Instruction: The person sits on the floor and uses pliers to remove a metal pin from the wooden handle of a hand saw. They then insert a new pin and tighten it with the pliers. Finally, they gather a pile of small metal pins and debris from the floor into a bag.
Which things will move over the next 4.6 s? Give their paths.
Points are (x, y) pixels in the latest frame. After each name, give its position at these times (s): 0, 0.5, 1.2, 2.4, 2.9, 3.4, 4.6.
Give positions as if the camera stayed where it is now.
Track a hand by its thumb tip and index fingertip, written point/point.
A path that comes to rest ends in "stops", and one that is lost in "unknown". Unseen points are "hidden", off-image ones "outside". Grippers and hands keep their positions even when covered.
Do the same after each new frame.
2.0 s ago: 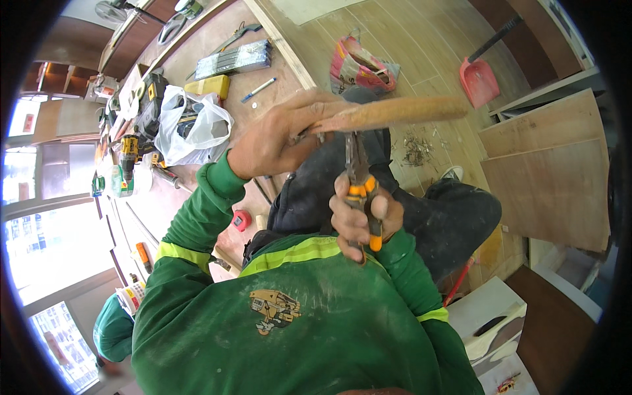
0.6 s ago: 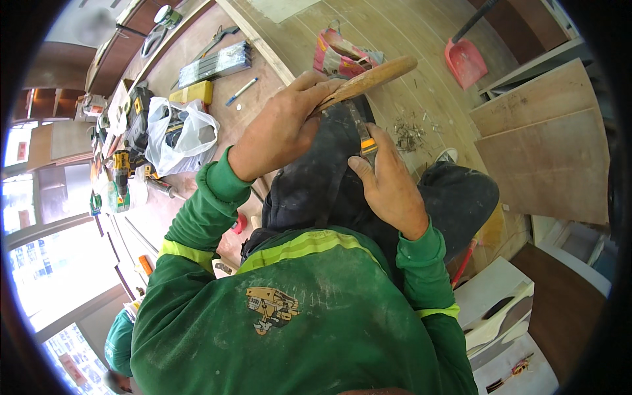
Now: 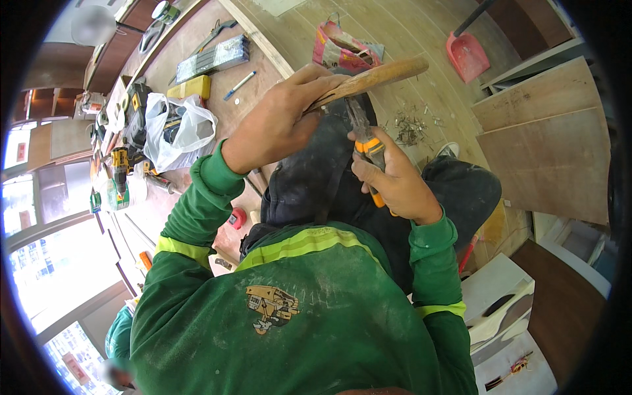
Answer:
hand saw with wooden handle: (331, 97) (322, 115) (197, 106) (278, 84) (343, 97) (370, 98) (365, 92)
orange and black pliers: (368, 146) (354, 171) (273, 101) (313, 136) (368, 149) (387, 142) (391, 130)
small metal bolt: hidden hidden (171, 87) (289, 92) hidden hidden hidden
left hand: (316, 115)/(350, 80) (309, 132)/(342, 98) (195, 98)/(186, 82) (280, 99)/(275, 73) (334, 113)/(346, 86) (360, 111)/(370, 87) (358, 103)/(363, 83)
right hand: (352, 164)/(352, 139) (381, 178)/(330, 168) (281, 119)/(285, 100) (316, 161)/(308, 140) (367, 167)/(352, 146) (381, 157)/(385, 139) (388, 147)/(395, 128)

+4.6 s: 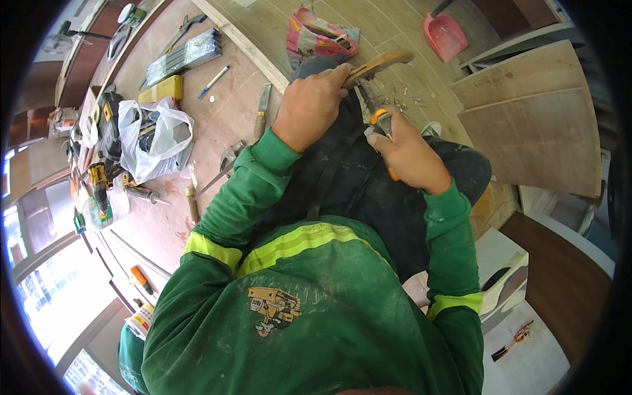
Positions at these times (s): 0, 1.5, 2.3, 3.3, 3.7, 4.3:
hand saw with wooden handle: (350, 79) (198, 122) (276, 79) (319, 88) (314, 102) (310, 105)
orange and black pliers: (379, 117) hidden (232, 102) stops
left hand: (343, 91)/(348, 70) (195, 122)/(187, 108) (284, 83)/(280, 58) (329, 94)/(326, 68) stops
right hand: (377, 135)/(382, 114) (225, 107)/(219, 100) (292, 67)/(295, 73) (344, 83)/(344, 72) (341, 87)/(338, 70) (337, 84)/(334, 71)

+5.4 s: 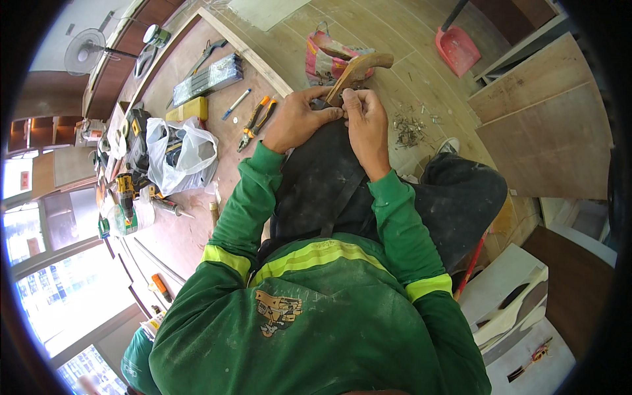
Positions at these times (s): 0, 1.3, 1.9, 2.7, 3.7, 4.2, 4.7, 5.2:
hand saw with wooden handle: (322, 128) (322, 129) (318, 133) (320, 128) (321, 127) (321, 127) (355, 146) (352, 142)
small metal bolt: hidden hidden hidden (333, 91) hidden hidden hidden (363, 118)
left hand: (340, 113)/(337, 91) (339, 114)/(338, 99) (335, 110)/(334, 100) (324, 90)/(335, 94) (324, 93)/(338, 103) (325, 94)/(338, 101) (365, 126)/(367, 120) (359, 115)/(363, 113)
right hand: (342, 99)/(346, 97) (347, 107)/(346, 98) (336, 95)/(344, 92) (353, 95)/(353, 90) (334, 98)/(340, 86) (340, 101)/(351, 92) (371, 138)/(374, 133) (370, 133)/(373, 129)

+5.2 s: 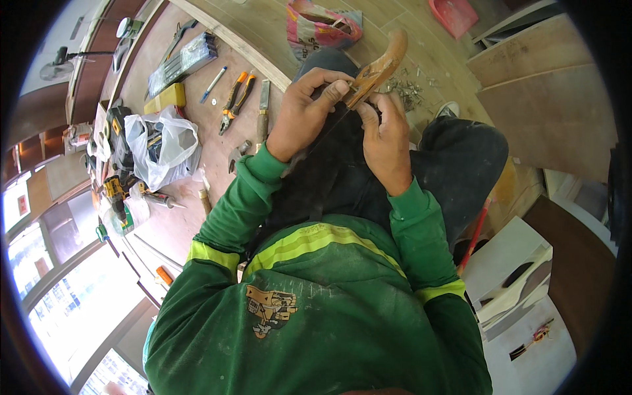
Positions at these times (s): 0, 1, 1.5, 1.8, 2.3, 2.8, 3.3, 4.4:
hand saw with wooden handle: (340, 117) (351, 133) (348, 132) (336, 134) (328, 131) (327, 130) (325, 134) (321, 138)
small metal bolt: (351, 89) (368, 100) (359, 94) (334, 86) (327, 37) (320, 4) hidden hidden
round metal washer: hidden (371, 104) (351, 86) (340, 77) (343, 76) hidden hidden hidden
left hand: (346, 86)/(350, 82) (357, 99)/(360, 94) (349, 90)/(356, 87) (320, 81)/(332, 79) (342, 79)/(345, 71) (316, 1)/outside (234, 60)/(237, 63) (216, 97)/(214, 99)
right hand: (360, 105)/(364, 99) (378, 114)/(372, 115) (378, 113)/(371, 112) (374, 114)/(368, 111) (374, 115)/(367, 111) (370, 113)/(363, 112) (372, 107)/(366, 105) (371, 106)/(363, 99)

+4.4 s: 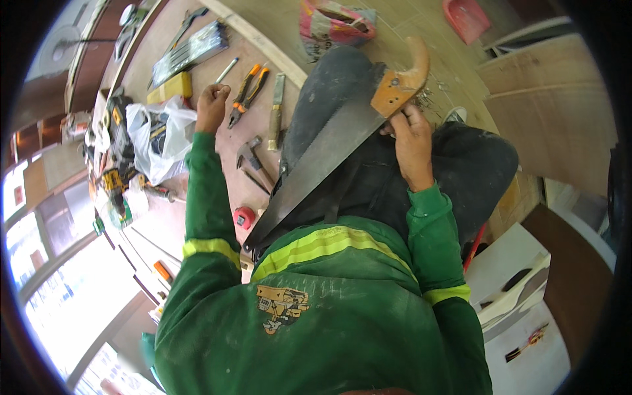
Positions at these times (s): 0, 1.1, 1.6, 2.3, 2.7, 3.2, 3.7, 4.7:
hand saw with wooden handle: (341, 138) (304, 120) (300, 133) (307, 156) stops
small metal bolt: hidden hidden hidden hidden (262, 115) (274, 116) (290, 117) hidden
round metal washer: hidden hidden (307, 83) (321, 86) (258, 85) (286, 80) (281, 83) (301, 93)
left hand: (226, 87)/(224, 90) (301, 92)/(305, 95) (301, 84)/(314, 86) (318, 92)/(322, 93) (244, 93)/(255, 88) (276, 87)/(282, 81) (270, 86)/(290, 84) (291, 98)/(304, 85)
right hand: (392, 110)/(384, 102) (349, 147)/(353, 140) (341, 120)/(346, 114) (351, 128)/(353, 123) (281, 100)/(287, 93) (383, 67)/(381, 85) (348, 91)/(335, 95) (341, 82)/(335, 85)

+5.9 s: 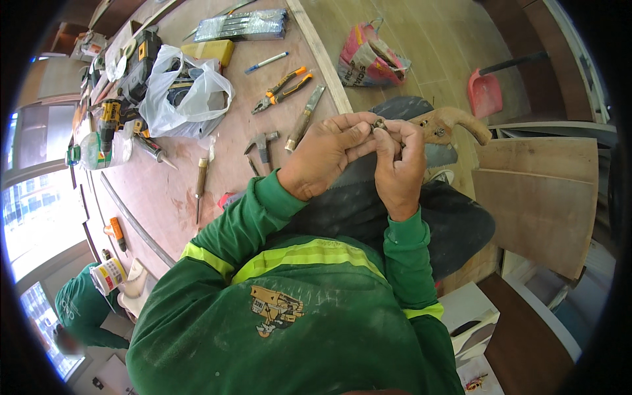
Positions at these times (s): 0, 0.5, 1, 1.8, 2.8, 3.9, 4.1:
small metal bolt: (378, 124) (397, 126) (410, 134) (399, 125) (397, 140) (382, 124) (372, 118)
round metal washer: hidden hidden hidden (387, 126) hidden (374, 122) (365, 117)
round metal washer: hidden (408, 127) hidden hidden hidden (404, 179) (408, 179)
left hand: (364, 124)/(376, 120) (387, 133)/(390, 114) (387, 144)/(395, 123) (381, 131)/(378, 105) (393, 156)/(406, 133) (374, 129)/(377, 116) (366, 124)/(367, 112)
right hand: (379, 133)/(388, 125) (414, 135)/(402, 128) (424, 139)/(408, 135) (413, 132)/(405, 127) (409, 141)/(394, 148) (443, 150)/(395, 138) (450, 152)/(398, 134)

